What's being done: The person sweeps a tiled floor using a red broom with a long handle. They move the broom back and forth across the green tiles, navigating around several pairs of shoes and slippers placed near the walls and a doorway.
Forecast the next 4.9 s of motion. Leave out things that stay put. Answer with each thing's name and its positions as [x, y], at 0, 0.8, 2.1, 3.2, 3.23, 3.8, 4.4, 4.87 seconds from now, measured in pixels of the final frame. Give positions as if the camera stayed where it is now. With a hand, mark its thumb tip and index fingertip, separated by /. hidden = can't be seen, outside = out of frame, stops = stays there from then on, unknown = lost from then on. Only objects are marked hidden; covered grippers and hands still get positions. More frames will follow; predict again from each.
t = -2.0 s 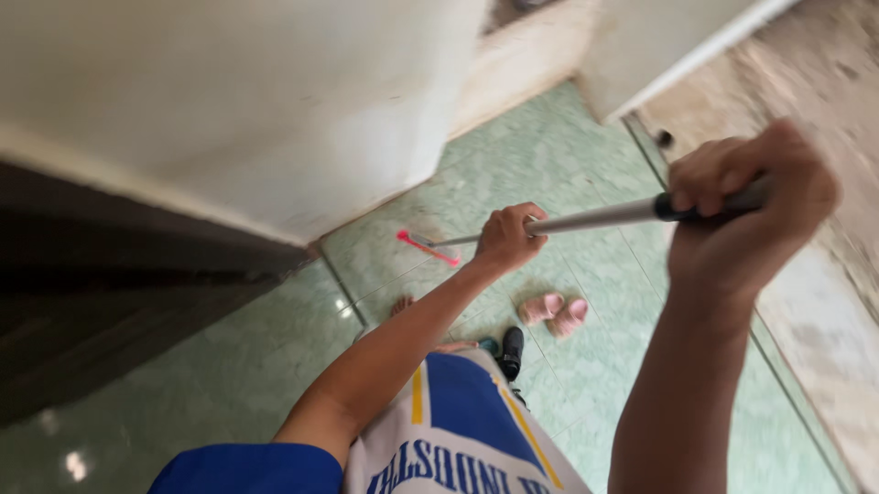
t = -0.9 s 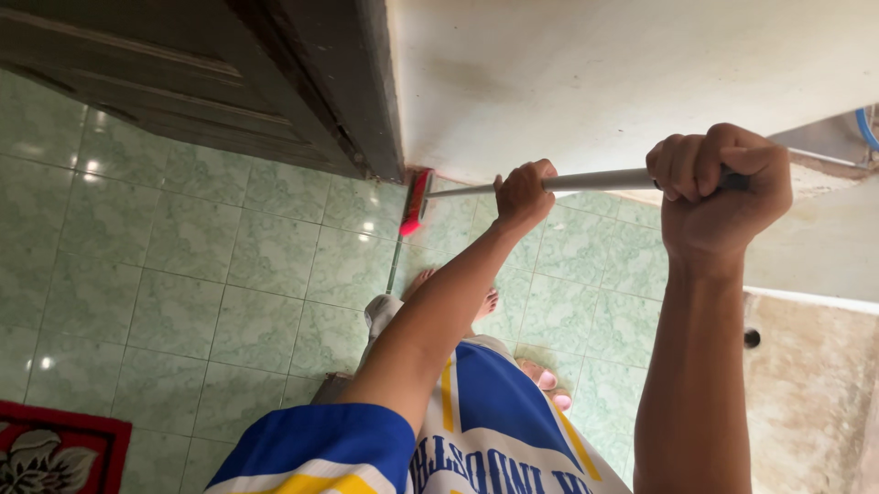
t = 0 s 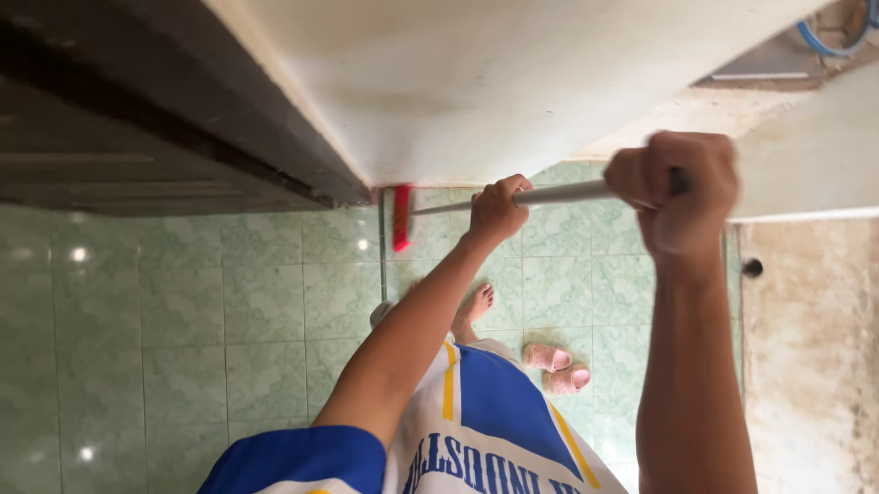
red broom with long handle: [538, 196] [583, 208] [683, 244] [772, 224] [761, 222] [801, 198] [832, 274] [778, 281]
left hand: [520, 199]/[529, 196] [548, 220]/[550, 222] [649, 250]/[660, 247] [700, 234]/[706, 234] [689, 233]/[695, 232] [719, 217]/[730, 212] [737, 311]/[723, 304] [694, 299]/[691, 302]
right hand: [676, 135]/[680, 202] [771, 157]/[746, 218] outside outside outside outside outside outside

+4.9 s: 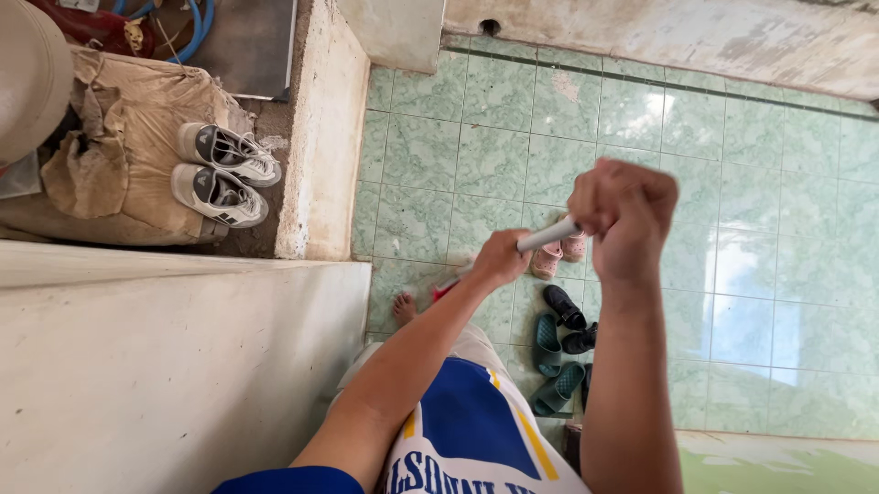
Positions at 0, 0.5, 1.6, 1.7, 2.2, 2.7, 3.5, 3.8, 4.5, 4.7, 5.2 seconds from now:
red broom with long handle: [536, 240] [583, 221] [775, 246] [788, 253] [851, 296] outside outside outside outside outside outside
pink clog slipper: [545, 261] [545, 261] [545, 261] [545, 261] [731, 240] [555, 272] [555, 272] [555, 272] outside [837, 277] hidden
pink clog slipper: [573, 247] [573, 247] [573, 247] [573, 247] [573, 247] [573, 247] outside outside [646, 352] stops
left hand: [531, 246]/[533, 246] [561, 221]/[564, 213] [710, 244]/[706, 242] [721, 254]/[717, 251] [774, 309]/[782, 305] [812, 273]/[813, 271] [858, 394]/[869, 389] [878, 420]/[878, 418] [876, 345]/[876, 338] [799, 294]/[799, 287] [847, 345]/[859, 340]
right hand: [611, 161]/[612, 220] [796, 133]/[765, 217] outside outside outside outside outside outside outside outside outside

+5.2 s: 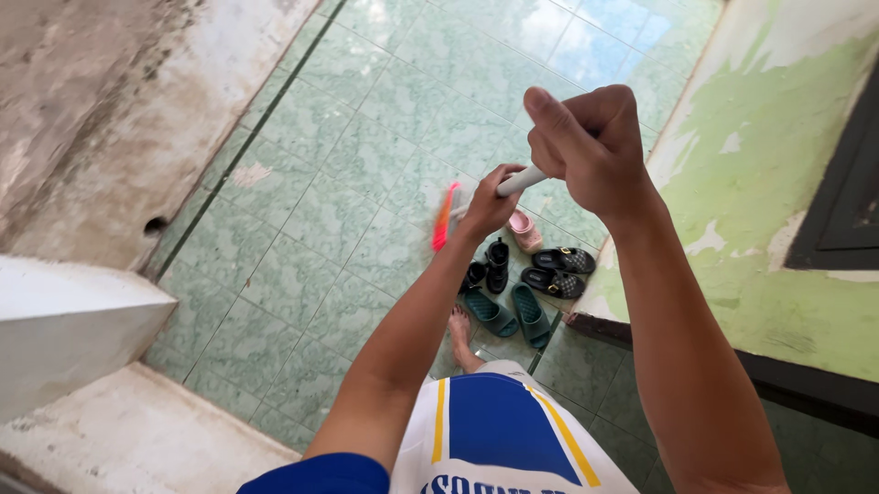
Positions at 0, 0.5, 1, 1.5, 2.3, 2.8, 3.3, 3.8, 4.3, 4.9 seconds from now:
red broom with long handle: [514, 184] [550, 161] [545, 203] [378, 281] outside outside outside outside outside outside
left hand: [522, 186]/[523, 170] [542, 169]/[542, 156] [546, 206]/[545, 199] [388, 266]/[388, 262] [264, 420]/[261, 417] outside outside outside [127, 488]/outside outside
right hand: [536, 93]/[592, 164] [659, 43]/[671, 138] [624, 75]/[648, 163] [343, 211]/[409, 245] outside outside outside outside outside outside

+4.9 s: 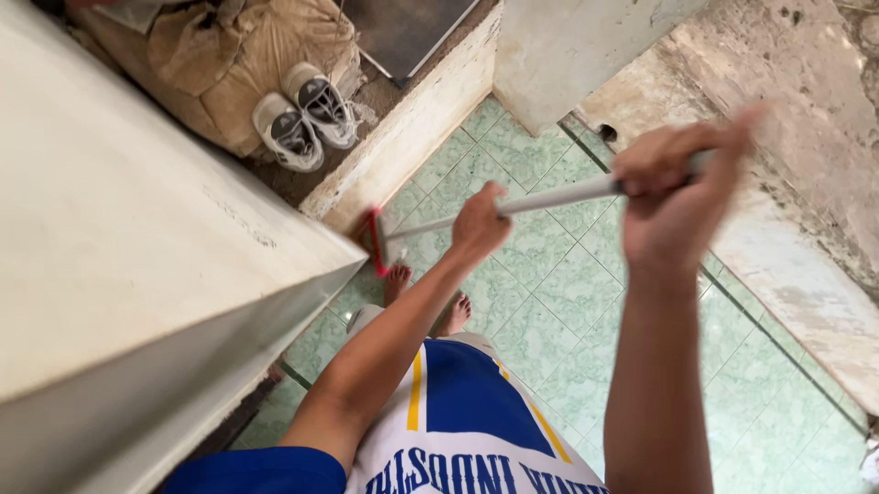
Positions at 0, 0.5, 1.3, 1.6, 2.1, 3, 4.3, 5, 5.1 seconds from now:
red broom with long handle: [519, 204] [583, 198] [663, 261] [624, 298] [662, 278] [653, 357] outside outside outside
left hand: [505, 216]/[505, 193] [569, 203]/[571, 194] [617, 249]/[612, 240] [580, 294]/[575, 287] [610, 265]/[620, 257] [594, 336]/[604, 343] [607, 443]/[613, 452] [658, 457]/[662, 462] [674, 442]/[680, 447]
right hand: [756, 121]/[685, 192] outside/[781, 241] outside [834, 266]/[792, 307] [869, 296]/[821, 337] outside/[775, 436] outside outside outside

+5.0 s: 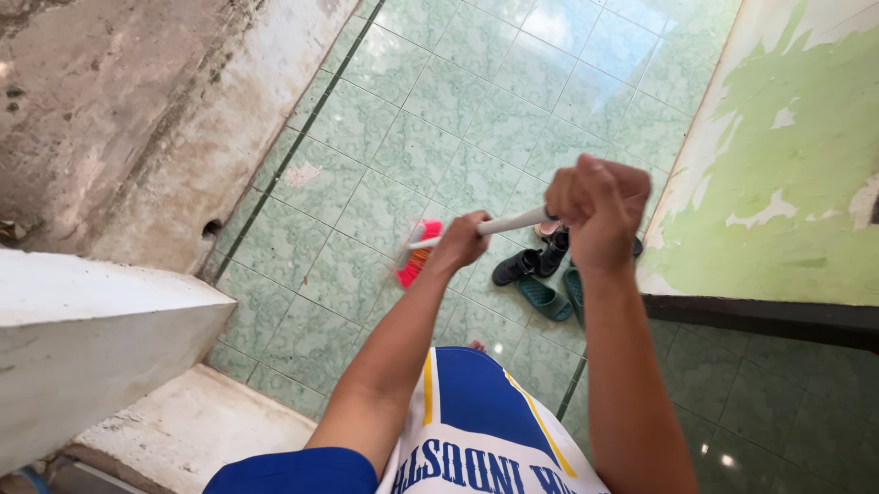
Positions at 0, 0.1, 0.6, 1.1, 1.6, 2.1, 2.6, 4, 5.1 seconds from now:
red broom with long handle: [494, 225] [476, 213] [565, 193] [516, 144] [628, 101] [594, 66] [651, 23] outside outside
left hand: [486, 232]/[490, 226] [466, 222]/[469, 214] [565, 219]/[568, 209] [503, 171]/[509, 163] [606, 154]/[609, 138] [556, 106]/[563, 103] [612, 87]/[620, 81] outside outside
right hand: [590, 155]/[596, 213] [565, 144]/[577, 200] [742, 57]/[704, 147] [658, 31]/[646, 94] outside/[771, 6] outside outside outside outside

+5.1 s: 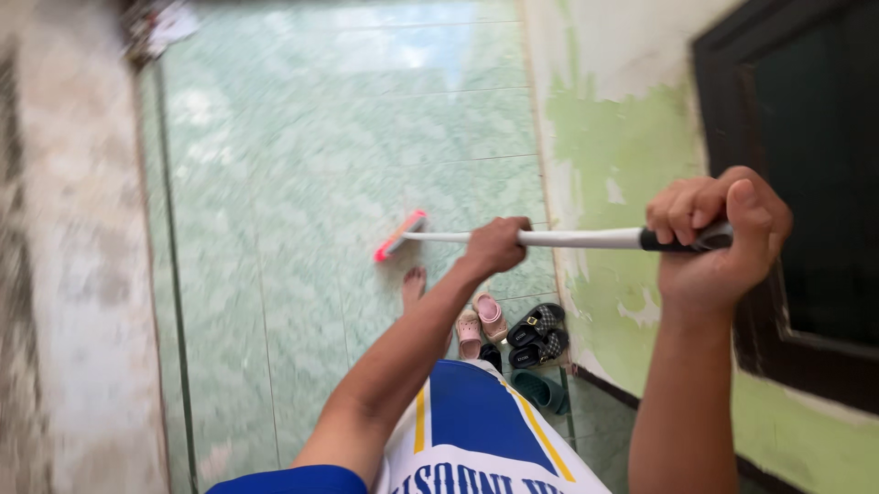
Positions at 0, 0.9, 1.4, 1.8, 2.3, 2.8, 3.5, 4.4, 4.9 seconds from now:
red broom with long handle: [537, 239] [689, 274] [720, 239] [721, 170] [729, 104] outside outside outside outside
left hand: [519, 242]/[528, 237] [653, 294]/[662, 293] [665, 266]/[672, 264] [670, 193]/[678, 191] [679, 150]/[693, 149] [621, 56]/[625, 47] [588, 61]/[593, 57] [700, 17]/[693, 20] outside
right hand: [744, 182]/[706, 234] outside/[872, 313] outside outside outside outside outside outside outside

